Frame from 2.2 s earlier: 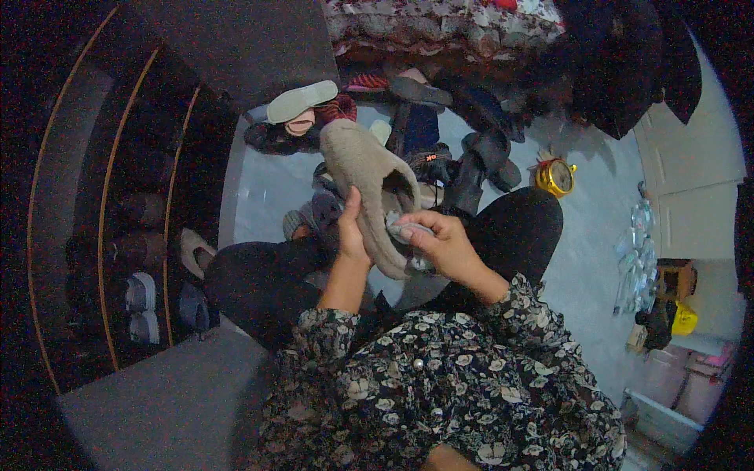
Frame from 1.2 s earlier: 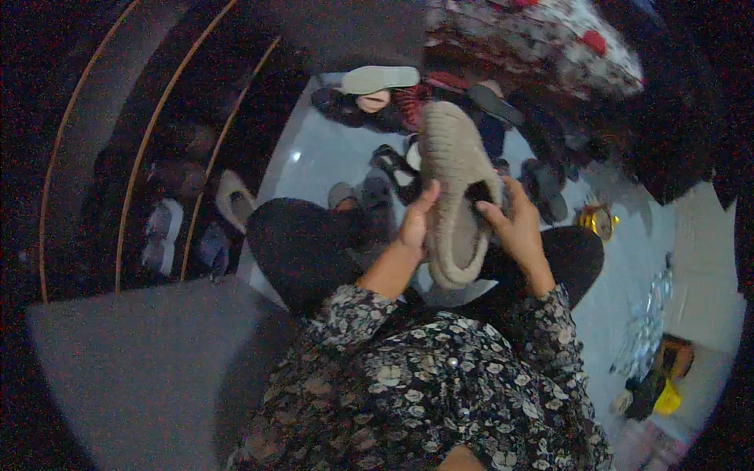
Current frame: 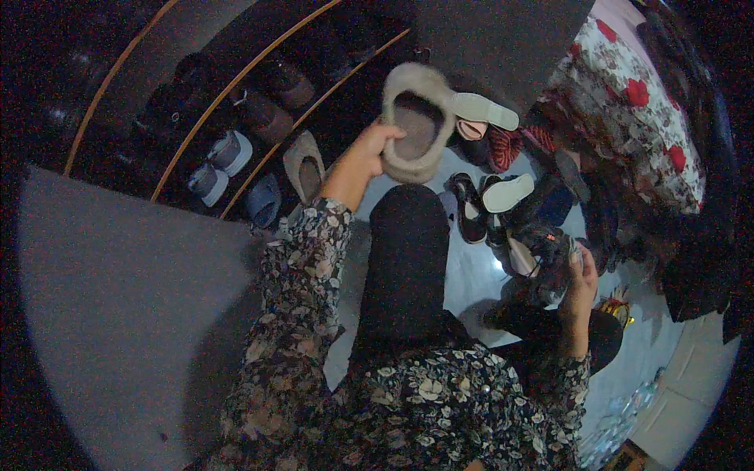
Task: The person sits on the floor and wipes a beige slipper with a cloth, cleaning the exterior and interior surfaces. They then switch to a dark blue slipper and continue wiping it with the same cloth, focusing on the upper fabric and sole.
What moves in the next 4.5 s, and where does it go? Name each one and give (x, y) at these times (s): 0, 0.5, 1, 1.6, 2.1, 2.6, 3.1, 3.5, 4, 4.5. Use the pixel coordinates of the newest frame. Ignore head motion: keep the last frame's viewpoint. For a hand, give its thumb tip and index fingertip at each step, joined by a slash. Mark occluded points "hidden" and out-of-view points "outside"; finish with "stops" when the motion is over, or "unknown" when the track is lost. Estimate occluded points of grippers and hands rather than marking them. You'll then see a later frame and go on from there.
beige plush slipper: (416, 120) (339, 150) (308, 151) (305, 156) (300, 158) (293, 160) (309, 171) stops
gray wiping cloth: (576, 256) (543, 261) (524, 263) (520, 261) (521, 263) (512, 266) (508, 276) (541, 274) (626, 293) (630, 303)
left hand: (404, 134)/(408, 123) (331, 174)/(320, 165) (303, 172)/(297, 165) (315, 178)/(307, 185) (298, 185)/(304, 186) (308, 184)/(313, 187) (327, 188)/(330, 192) (374, 162)/(376, 166) (497, 124)/(491, 118) (521, 205)/(514, 193)
right hand: (574, 253)/(571, 245) (544, 262)/(542, 256) (522, 267)/(522, 260) (518, 263)/(518, 257) (517, 266)/(519, 262) (510, 267)/(511, 265) (505, 279)/(506, 275) (538, 272)/(537, 265) (638, 283)/(637, 272) (645, 296)/(638, 285)

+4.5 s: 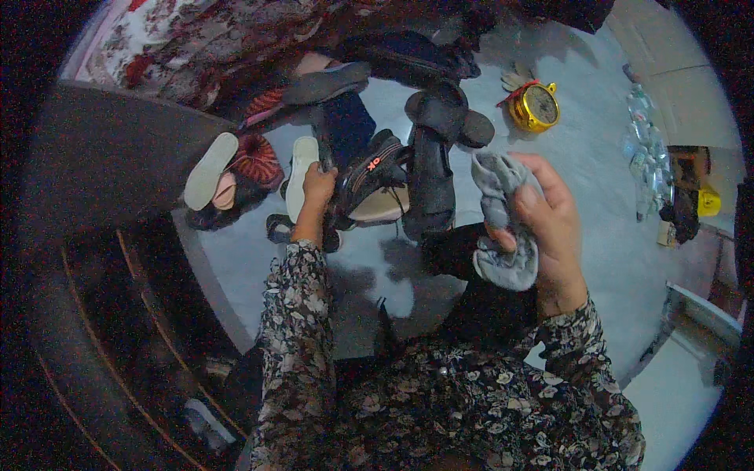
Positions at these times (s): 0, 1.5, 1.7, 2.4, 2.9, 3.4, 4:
gray wiping cloth: (504, 218) (438, 235) (430, 233) (361, 291) (418, 317) (399, 271) (305, 368)
dark blue striped knit slipper: (344, 130) (294, 163) (285, 172) (332, 292) (346, 291) (357, 320) (367, 309)
left hand: (336, 169)/(322, 166) (364, 279)/(323, 236) (362, 276)/(313, 236) (323, 435)/(308, 401) (398, 360)/(380, 361) (434, 375)/(431, 359) (416, 376)/(422, 355)
right hand: (519, 185)/(495, 162) (391, 282)/(410, 170) (374, 275)/(390, 163) (406, 310)/(354, 313) (439, 329)/(424, 315) (423, 288)/(407, 282) (342, 372)/(329, 362)

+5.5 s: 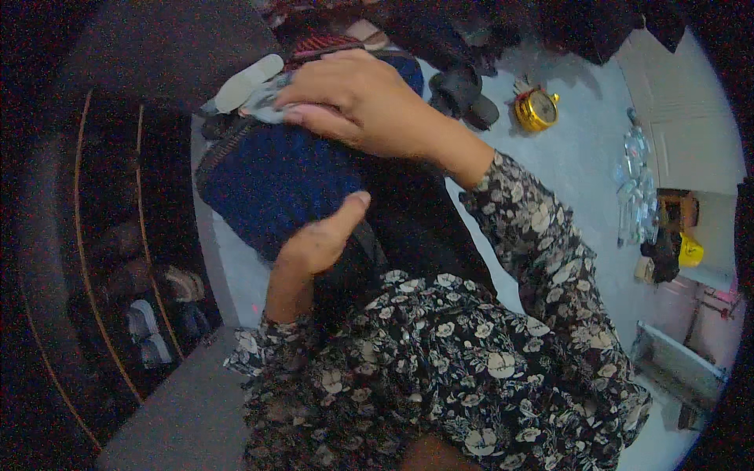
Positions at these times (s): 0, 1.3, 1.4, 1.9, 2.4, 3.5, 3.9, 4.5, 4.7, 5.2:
gray wiping cloth: (269, 101) (246, 152) (268, 111) (285, 104) (251, 199) (324, 94) (353, 71) (326, 77) (325, 73) (392, 63)
dark blue striped knit slipper: (300, 159) (318, 182) (313, 166) (301, 174) (312, 150) (303, 177) (314, 153) (311, 131) (308, 128) (323, 122)
left hand: (351, 210)/(360, 191) (348, 207)/(370, 197) (357, 202)/(380, 207) (364, 215)/(354, 206) (358, 214)/(350, 205) (339, 239)/(344, 222) (363, 249)/(300, 256) (338, 196)/(313, 191) (340, 193)/(323, 183) (330, 180)/(300, 182)
right hand: (295, 122)/(286, 107) (284, 163)/(278, 152) (302, 127)/(300, 114) (313, 150)/(301, 122) (297, 231)/(280, 204) (355, 141)/(348, 105) (375, 96)/(376, 77) (353, 103)/(349, 88) (347, 97)/(348, 85) (401, 73)/(401, 66)

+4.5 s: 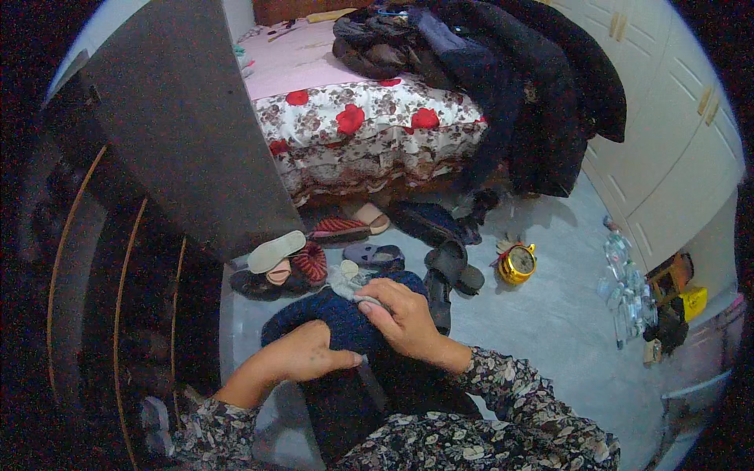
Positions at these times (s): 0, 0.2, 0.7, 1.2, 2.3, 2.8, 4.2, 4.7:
gray wiping cloth: (350, 286) (349, 283) (390, 267) (364, 268) (384, 246) (357, 267) (339, 292) (369, 257)
dark blue striped knit slipper: (339, 318) (338, 316) (347, 312) (339, 312) (340, 307) (345, 318) (360, 303) (360, 315)
left hand: (357, 360)/(339, 356) (359, 358)/(346, 351) (351, 350)/(330, 349) (353, 344)/(342, 337) (349, 348)/(352, 328) (370, 350)/(368, 335) (377, 346)/(382, 332) (381, 349)/(373, 335)
right hand: (366, 305)/(364, 294) (363, 301)/(363, 291) (397, 275)/(397, 268) (380, 293)/(378, 282) (398, 263)/(397, 253) (375, 279)/(376, 272) (359, 306)/(352, 291) (376, 260)/(384, 257)

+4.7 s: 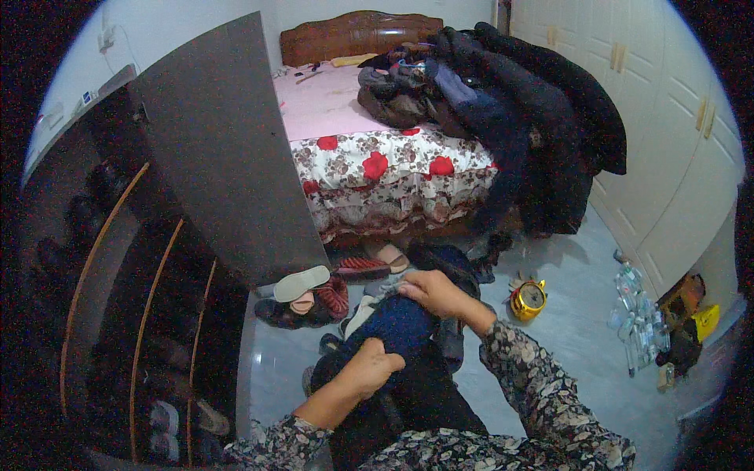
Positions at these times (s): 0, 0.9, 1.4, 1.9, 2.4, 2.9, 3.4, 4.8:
gray wiping cloth: (395, 285) (391, 296) (382, 292) (413, 273) (415, 279) (386, 298) (419, 276) (406, 277)
right hand: (402, 287)/(408, 287) (406, 313)/(403, 303) (403, 295)/(400, 289) (420, 272)/(421, 275) (423, 296)/(421, 290) (402, 309)/(398, 299) (434, 282)/(432, 278) (421, 286)/(420, 278)

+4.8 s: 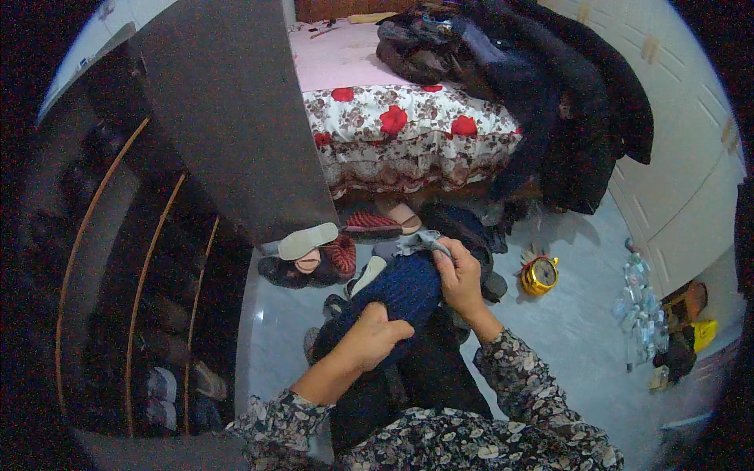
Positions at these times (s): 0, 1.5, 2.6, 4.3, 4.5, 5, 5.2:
gray wiping cloth: (421, 244) (367, 277) (375, 252) (360, 330) (362, 346) (359, 296) (360, 272)
dark blue striped knit slipper: (391, 300) (381, 310) (370, 317) (373, 297) (371, 299) (367, 310) (366, 314)
left hand: (410, 332)/(411, 312) (370, 310)/(379, 296) (356, 317)/(369, 302) (343, 311)/(357, 309) (337, 311)/(351, 317) (339, 303)/(359, 297) (340, 302)/(363, 295)
right hand: (436, 256)/(435, 246) (382, 306)/(372, 281) (383, 279)/(378, 259) (383, 370)/(364, 353) (388, 375)/(369, 363) (382, 317)/(363, 301) (382, 284)/(371, 266)

